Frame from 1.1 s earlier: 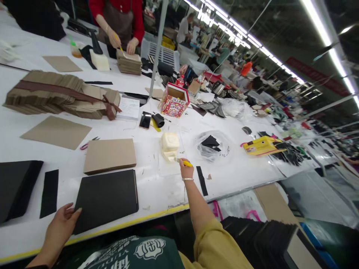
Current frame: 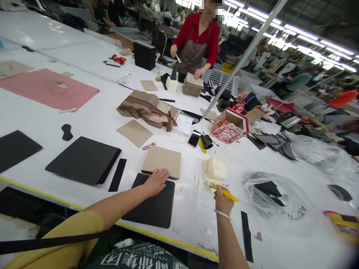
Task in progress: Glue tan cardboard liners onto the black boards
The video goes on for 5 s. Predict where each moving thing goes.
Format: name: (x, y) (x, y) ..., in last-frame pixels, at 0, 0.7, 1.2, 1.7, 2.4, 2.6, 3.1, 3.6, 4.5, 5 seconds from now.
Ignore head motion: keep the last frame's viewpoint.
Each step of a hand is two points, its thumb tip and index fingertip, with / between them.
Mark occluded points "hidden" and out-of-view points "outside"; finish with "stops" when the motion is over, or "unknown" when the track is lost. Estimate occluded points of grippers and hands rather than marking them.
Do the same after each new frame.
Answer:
yellow-handled glue brush: (225, 194) (164, 148) (189, 155) (199, 182) (180, 183) (189, 188) (179, 205) (175, 201) (174, 198) (173, 197)
tan cardboard liner: (163, 161) (163, 161) (163, 161) (163, 162) (152, 160) (155, 169) (153, 198) (151, 195) stops
left hand: (165, 184)/(169, 175) (164, 186)/(168, 174) (163, 178)/(167, 173) (164, 175)/(165, 170) (147, 171)/(143, 165) (133, 170)/(132, 164) (132, 199)/(130, 203) (129, 196)/(128, 200) stops
right hand: (212, 182)/(211, 183) (158, 149)/(157, 150) (186, 154)/(185, 156) (195, 178)/(193, 177) (173, 178)/(177, 178) (180, 184)/(185, 183) (176, 201)/(177, 202) (172, 198)/(172, 198) (172, 198)/(173, 195) (172, 197)/(173, 194)

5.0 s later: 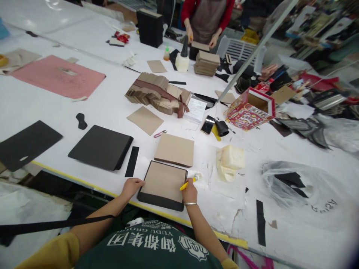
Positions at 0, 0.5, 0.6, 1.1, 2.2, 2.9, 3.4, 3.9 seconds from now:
yellow-handled glue brush: (186, 185) (187, 184) (186, 183) (186, 184) (196, 178) (270, 233) (245, 222) (192, 208)
black fabric strip: (261, 222) (261, 222) (261, 222) (261, 222) (261, 222) (259, 216) (217, 202) (168, 198)
left hand: (145, 181)/(143, 185) (145, 182)/(143, 185) (144, 181)/(142, 184) (154, 186)/(158, 185) (154, 189)/(161, 184) unknown
right hand: (185, 184)/(186, 182) (184, 183)/(186, 182) (184, 184)/(186, 181) (183, 184)/(186, 182) (191, 176)/(190, 176) (266, 233)/(268, 228) (236, 218)/(240, 214) (182, 212)/(188, 204)

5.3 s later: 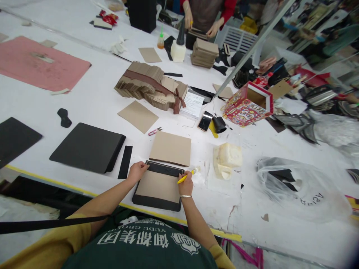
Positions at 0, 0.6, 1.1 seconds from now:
left hand: (149, 166)/(146, 169) (151, 167)/(146, 171) (153, 171)/(153, 167)

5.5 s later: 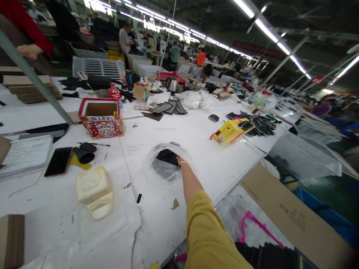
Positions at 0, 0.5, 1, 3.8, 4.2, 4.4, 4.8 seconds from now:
yellow-handled glue brush: hidden hidden outside (105, 219) (77, 239) (95, 222) outside
bunch of black fabric strips: (167, 157) hidden hidden (94, 264) stops

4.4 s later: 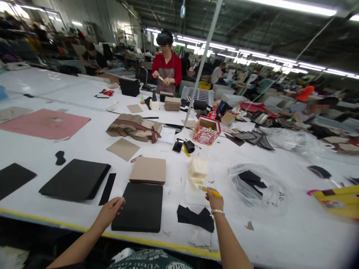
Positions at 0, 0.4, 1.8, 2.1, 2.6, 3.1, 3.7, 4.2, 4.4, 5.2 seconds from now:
yellow-handled glue brush: (213, 192) (186, 178) (169, 173) (172, 173) (167, 173) (170, 176) (176, 182) (167, 178) (163, 178) (166, 209)
tan cardboard liner: (149, 169) (149, 169) (149, 169) (151, 170) (150, 171) (150, 170) (150, 169) (131, 151) (135, 161) (142, 205)
left hand: (125, 198)/(126, 202) (146, 188)/(150, 179) (146, 190)/(152, 181) (138, 172)/(140, 166) (130, 170)/(133, 170) (150, 181)/(154, 173) (151, 178)/(151, 178) (122, 157)/(124, 157) (124, 169)/(124, 169) (117, 213)/(117, 218)
right hand: (209, 189)/(208, 189) (181, 175)/(181, 176) (167, 171)/(166, 174) (168, 171)/(169, 168) (166, 177)/(165, 173) (168, 176)/(168, 174) (173, 180)/(173, 178) (162, 177)/(164, 175) (156, 175)/(160, 175) (162, 206)/(164, 205)

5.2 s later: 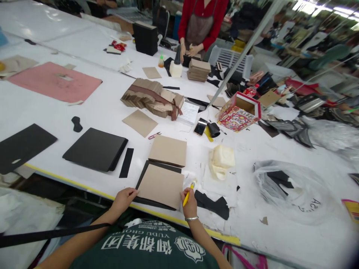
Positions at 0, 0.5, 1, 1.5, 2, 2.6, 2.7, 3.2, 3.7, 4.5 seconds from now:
yellow-handled glue brush: (187, 197) (183, 188) (183, 189) (181, 186) (181, 186) (176, 176) (166, 172) (183, 177) (167, 176) (215, 208)
left hand: (138, 192)/(138, 196) (139, 186)/(134, 192) (139, 187)/(134, 192) (139, 186)/(134, 190) (139, 185)/(134, 190) (150, 196)/(156, 187) stops
right hand: (183, 193)/(185, 192) (180, 185)/(182, 184) (180, 186)/(181, 184) (179, 186)/(180, 183) (179, 185)/(180, 182) (174, 172)/(172, 173) (162, 169)/(162, 170) (179, 175)/(178, 176) (165, 173)/(163, 173) (210, 205)/(212, 202)

